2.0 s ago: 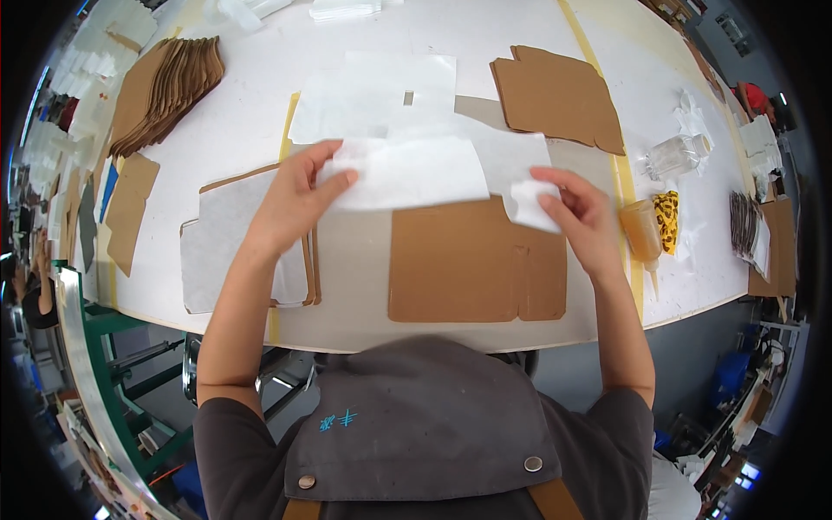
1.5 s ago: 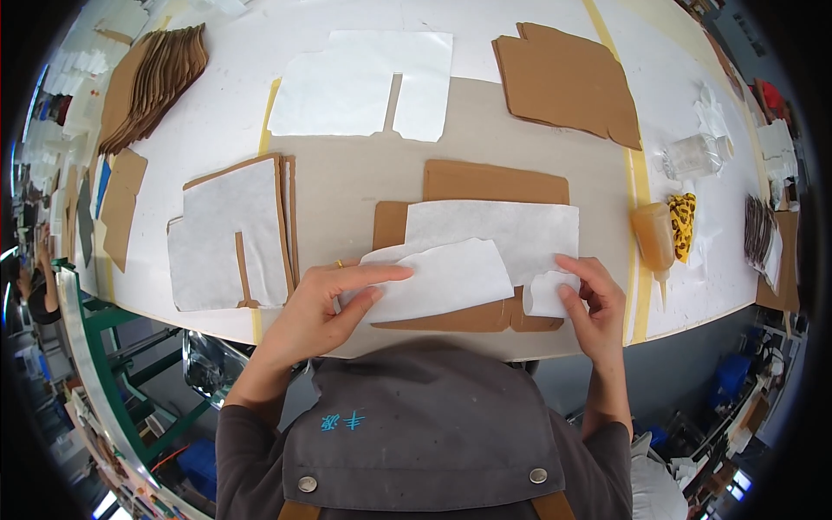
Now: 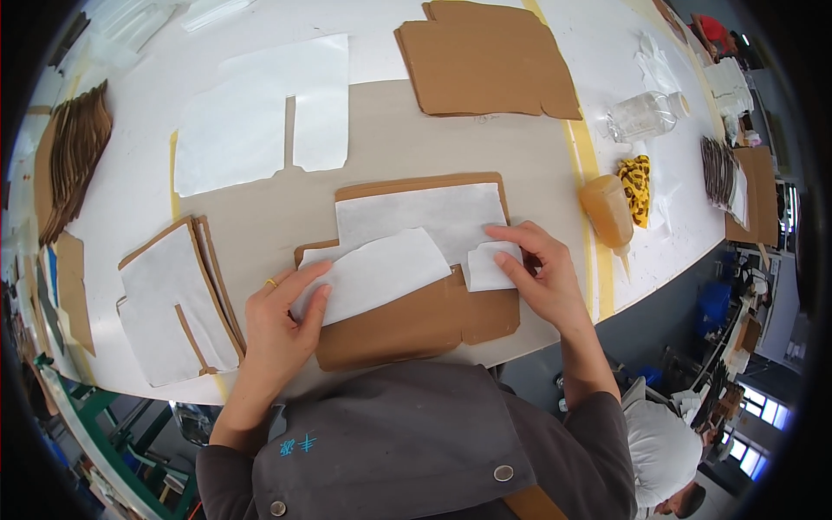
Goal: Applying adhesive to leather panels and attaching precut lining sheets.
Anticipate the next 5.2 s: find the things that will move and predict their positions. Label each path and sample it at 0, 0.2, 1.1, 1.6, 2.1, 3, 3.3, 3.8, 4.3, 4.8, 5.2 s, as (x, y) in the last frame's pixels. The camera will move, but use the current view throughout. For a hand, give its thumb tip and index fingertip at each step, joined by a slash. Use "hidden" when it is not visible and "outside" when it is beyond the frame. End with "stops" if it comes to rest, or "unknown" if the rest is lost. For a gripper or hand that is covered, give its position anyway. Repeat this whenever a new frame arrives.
white precut lining sheet: (410, 244) (410, 244) (409, 247) (416, 241) (410, 239) (455, 251) (456, 251) (458, 254) (455, 251) (447, 245) (406, 248)
left hand: (323, 287)/(325, 267) (321, 289)/(322, 266) (319, 298)/(315, 267) (370, 286)/(368, 228) (459, 246)/(469, 205) (464, 224)/(485, 192) (471, 230)/(488, 192) (475, 229)/(490, 190) (471, 227)/(492, 188) (450, 205)/(483, 182) (377, 312)/(381, 221)
right hand: (500, 258)/(490, 232) (499, 259)/(489, 234) (503, 259)/(496, 232) (502, 261)/(497, 233) (493, 263)/(490, 239) (522, 320)/(524, 319) (503, 332)/(504, 332) (498, 335)/(497, 334) (497, 355)/(499, 343) (491, 369)/(477, 300) (429, 308)/(432, 255)

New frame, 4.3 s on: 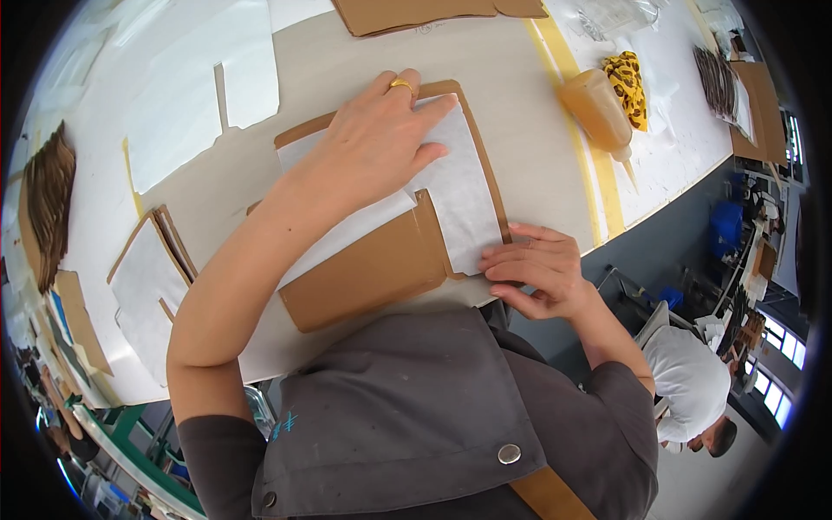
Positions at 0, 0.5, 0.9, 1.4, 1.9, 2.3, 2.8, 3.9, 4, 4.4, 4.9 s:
white precut lining sheet: (429, 179) (419, 175) (371, 186) (373, 212) (379, 213) (379, 213) (379, 213) (314, 220) (257, 256) (173, 303) (166, 300)
brown leather panel: (385, 224) (385, 224) (385, 224) (385, 224) (385, 224) (385, 224) (385, 224) (313, 216) (256, 253) (173, 299) (167, 296)
left hand: (436, 147)/(451, 101) (406, 129)/(440, 97) (344, 260)/(326, 160) (300, 319)/(333, 293) (316, 351)/(323, 301) (408, 259)/(397, 157) (380, 226)/(322, 131) (252, 282)/(260, 265) (204, 310)/(213, 294) (143, 343)/(124, 338) (214, 285)/(191, 258)
right hand: (493, 289)/(493, 275) (489, 306)/(458, 229) (401, 246)/(393, 186) (430, 276)/(400, 266) (456, 251)/(417, 208) (460, 224)/(421, 150) (452, 137)/(459, 74) (429, 158)/(419, 109) (336, 199)/(328, 153) (200, 259)/(189, 204) (598, 139)/(637, 108)

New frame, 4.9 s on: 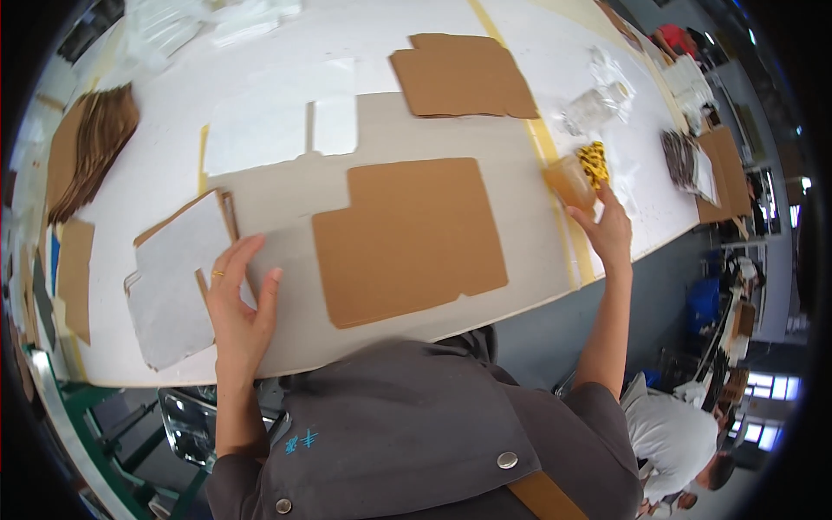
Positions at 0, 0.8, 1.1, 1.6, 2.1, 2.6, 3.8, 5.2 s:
amber glue squeeze bottle: (572, 185) (452, 286) (445, 287) (461, 294) (462, 289) (518, 272) (396, 140) (278, 132)
yellow leopard-print cloth: (593, 162) (586, 168) (532, 187) (575, 186) (579, 185) (578, 189) hidden hidden
crumpled white tissue: (621, 166) (621, 166) (561, 159) (511, 170) (599, 152) (600, 162) hidden hidden
left hand: (264, 269)/(252, 238) (472, 314)/(460, 257) (465, 319)/(448, 258) (481, 322)/(464, 274) (481, 319)/(459, 262) (468, 317)/(464, 252) (206, 411)/(198, 434) (210, 419)/(209, 444)
right hand: (570, 210)/(600, 185) (586, 168)/(604, 152) (544, 192)/(534, 176) (574, 202)/(575, 186) (585, 212)/(601, 174) (514, 267)/(534, 241) (426, 135)/(377, 114) (307, 115)/(271, 120)

